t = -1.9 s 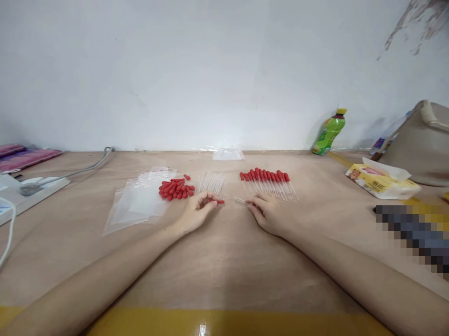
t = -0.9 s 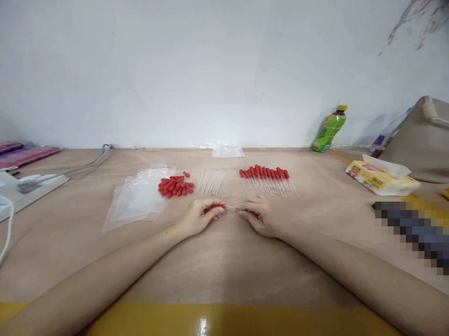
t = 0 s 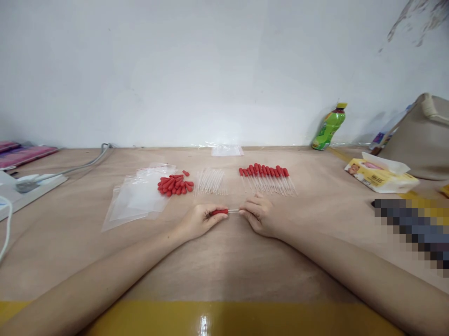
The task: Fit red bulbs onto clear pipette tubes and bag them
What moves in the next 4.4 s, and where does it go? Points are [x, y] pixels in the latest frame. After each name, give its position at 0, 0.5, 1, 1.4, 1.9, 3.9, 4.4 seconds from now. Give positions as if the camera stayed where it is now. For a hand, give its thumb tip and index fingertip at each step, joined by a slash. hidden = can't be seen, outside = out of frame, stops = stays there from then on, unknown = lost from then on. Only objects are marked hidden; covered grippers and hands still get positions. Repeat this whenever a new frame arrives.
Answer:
red rubber bulb: [220, 212] [219, 211] [272, 161] [285, 176] hidden hidden hidden
clear pipette tube: [236, 212] [234, 211] [282, 168] hidden hidden hidden hidden
red rubber bulb: hidden hidden hidden hidden hidden [167, 160] [221, 201]
left hand: [226, 215]/[229, 212] [225, 213]/[228, 209] [223, 208]/[229, 205] [223, 209]/[229, 204] [223, 209]/[229, 206] [177, 162]/[177, 163] [221, 207]/[218, 205]
right hand: [241, 211]/[239, 214] [236, 211]/[238, 217] [278, 172]/[281, 178] [278, 178]/[284, 185] [228, 182]/[231, 177] [255, 197]/[251, 197] [252, 201]/[245, 199]

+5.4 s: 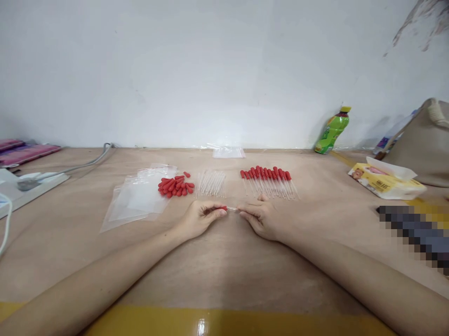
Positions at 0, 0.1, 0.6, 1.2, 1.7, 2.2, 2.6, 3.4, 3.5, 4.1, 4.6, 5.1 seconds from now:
red rubber bulb: [221, 208] [222, 211] [221, 211] [222, 216] [234, 200] [275, 168] [275, 171] hidden hidden hidden hidden hidden
clear pipette tube: [236, 210] [237, 212] [237, 210] [238, 216] [249, 203] [282, 179] hidden hidden hidden hidden hidden hidden
red rubber bulb: hidden hidden hidden hidden hidden hidden hidden hidden hidden [178, 187] [219, 208] [222, 204]
clear pipette tube: hidden hidden hidden hidden hidden hidden hidden hidden hidden [228, 181] [246, 198] [239, 205]
left hand: [226, 212]/[229, 211] [226, 214]/[230, 214] [228, 216]/[230, 211] [229, 219]/[232, 216] [225, 215]/[229, 201] [226, 217]/[233, 209] [226, 217]/[233, 210] [199, 195]/[196, 195] [190, 187]/[185, 186] [186, 184]/[186, 183] [218, 210]/[224, 205] [226, 208]/[227, 207]
right hand: [243, 213]/[235, 212] [243, 213]/[237, 214] [246, 211]/[240, 209] [243, 215]/[243, 219] [253, 203]/[252, 204] [283, 174]/[281, 173] [276, 179]/[274, 179] [222, 182]/[228, 183] [225, 183]/[228, 183] [231, 183]/[231, 183] [253, 201]/[248, 199] [246, 208]/[240, 205]

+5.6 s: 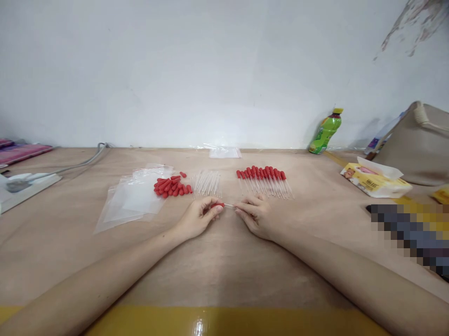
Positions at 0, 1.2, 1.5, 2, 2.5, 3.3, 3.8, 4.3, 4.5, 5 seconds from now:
red rubber bulb: [218, 205] [219, 213] [218, 213] [242, 177] [267, 171] hidden hidden hidden hidden hidden
clear pipette tube: [234, 207] [234, 213] [233, 213] [255, 186] hidden hidden hidden hidden hidden hidden
red rubber bulb: [183, 175] [183, 175] [183, 175] [183, 175] [183, 175] [183, 175] [183, 175] [196, 185] [202, 190] [218, 203]
clear pipette tube: hidden hidden hidden hidden hidden [216, 183] [228, 181] [240, 197] stops
left hand: [222, 208]/[223, 208] [224, 217]/[226, 213] [223, 216]/[226, 213] [217, 210]/[220, 199] [218, 211]/[226, 206] [218, 211]/[226, 207] [204, 190]/[204, 192] [191, 173]/[184, 172] [192, 172]/[187, 170] [217, 205]/[222, 203]
right hand: [239, 211]/[232, 209] [240, 212]/[237, 216] [236, 212]/[235, 217] [256, 189]/[257, 197] [266, 178]/[269, 182] [217, 183]/[222, 186] [231, 185]/[232, 189] [250, 201]/[246, 202] [251, 201]/[248, 203] [250, 201]/[242, 198]

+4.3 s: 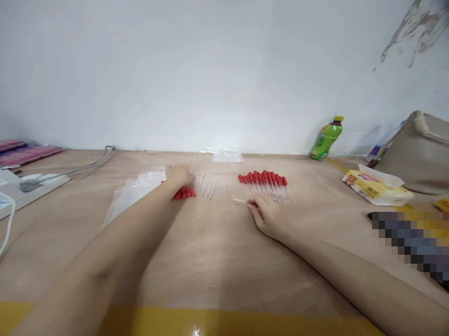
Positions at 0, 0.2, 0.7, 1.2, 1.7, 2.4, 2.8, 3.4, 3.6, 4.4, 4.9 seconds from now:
red rubber bulb: [199, 189] [205, 193] [221, 206] [220, 206] [221, 215] [221, 211] [222, 218] [222, 217] [222, 216] [270, 181] hidden
clear pipette tube: [242, 202] [243, 202] [242, 201] [235, 209] [236, 215] [237, 211] [238, 217] [235, 217] [235, 217] hidden hidden
left hand: [195, 176]/[188, 175] [195, 175]/[191, 173] [219, 209]/[225, 207] [225, 211]/[225, 208] [225, 216]/[228, 217] [226, 214]/[228, 213] [228, 220]/[230, 218] [228, 221]/[229, 217] [227, 219]/[228, 213] [224, 215]/[231, 211] [225, 215]/[231, 211]
right hand: [252, 206]/[248, 206] [253, 206]/[250, 207] [252, 205]/[244, 202] [243, 213]/[236, 211] [242, 216]/[236, 217] [243, 211]/[241, 213] [242, 215]/[243, 221] [236, 216]/[240, 223] [240, 218]/[242, 221] [264, 182]/[268, 191] [236, 184]/[239, 187]

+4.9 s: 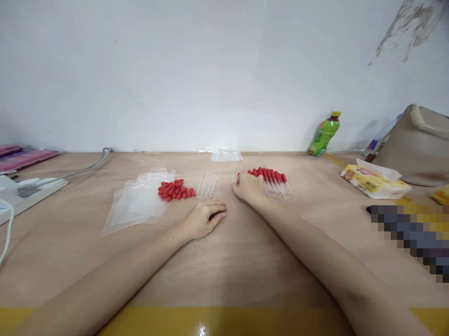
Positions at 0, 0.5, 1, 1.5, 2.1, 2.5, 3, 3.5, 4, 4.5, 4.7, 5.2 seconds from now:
red rubber bulb: hidden hidden [188, 193] [212, 198] [222, 207] [223, 209] [225, 214] [223, 211] [224, 214] [230, 209] [255, 177] hidden
clear pipette tube: [234, 183] [235, 194] [242, 203] [243, 205] [238, 208] [238, 210] [239, 213] [237, 211] [238, 216] [244, 210] [266, 182] hidden
left hand: [226, 214]/[232, 210] [225, 213]/[230, 210] [194, 190]/[193, 188] [212, 200]/[212, 195] [228, 211]/[225, 208] [226, 213]/[229, 213] [228, 217]/[232, 216] [228, 214]/[230, 212] [230, 219]/[230, 215] [226, 218]/[227, 205] [225, 216]/[230, 209] [226, 216]/[232, 210]
right hand: [236, 183]/[239, 185] [242, 197]/[244, 200] [249, 207]/[247, 206] [251, 205]/[250, 207] [245, 210]/[244, 211] [245, 212]/[242, 215] [246, 211]/[243, 214] [244, 211]/[242, 213] [242, 214]/[244, 220] [247, 207]/[249, 211] [266, 181]/[264, 187] [264, 174]/[262, 174]

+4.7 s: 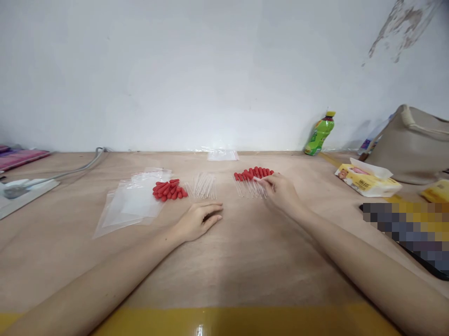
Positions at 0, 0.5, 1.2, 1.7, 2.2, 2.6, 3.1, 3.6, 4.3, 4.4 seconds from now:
red rubber bulb: hidden hidden hidden hidden [183, 193] [190, 190] [215, 216] [218, 212] [220, 217] [221, 218]
clear pipette tube: hidden hidden [238, 185] [232, 189] [233, 190] [244, 205] [242, 208] [237, 211] [235, 216] [234, 217]
left hand: [220, 216]/[226, 209] [221, 216]/[227, 210] [221, 217]/[227, 210] [207, 201]/[206, 198] [188, 192]/[181, 190] [194, 192]/[190, 195] [221, 220]/[217, 211] [221, 213]/[222, 213] [223, 219]/[227, 220] [224, 220]/[228, 220]
right hand: [262, 181]/[260, 187] [260, 173]/[258, 173] [241, 184]/[242, 186] [237, 188]/[239, 192] [240, 192]/[242, 195] [253, 208]/[256, 211] [248, 208]/[247, 209] [244, 212]/[243, 214] [242, 214]/[238, 219] [242, 215]/[238, 219]

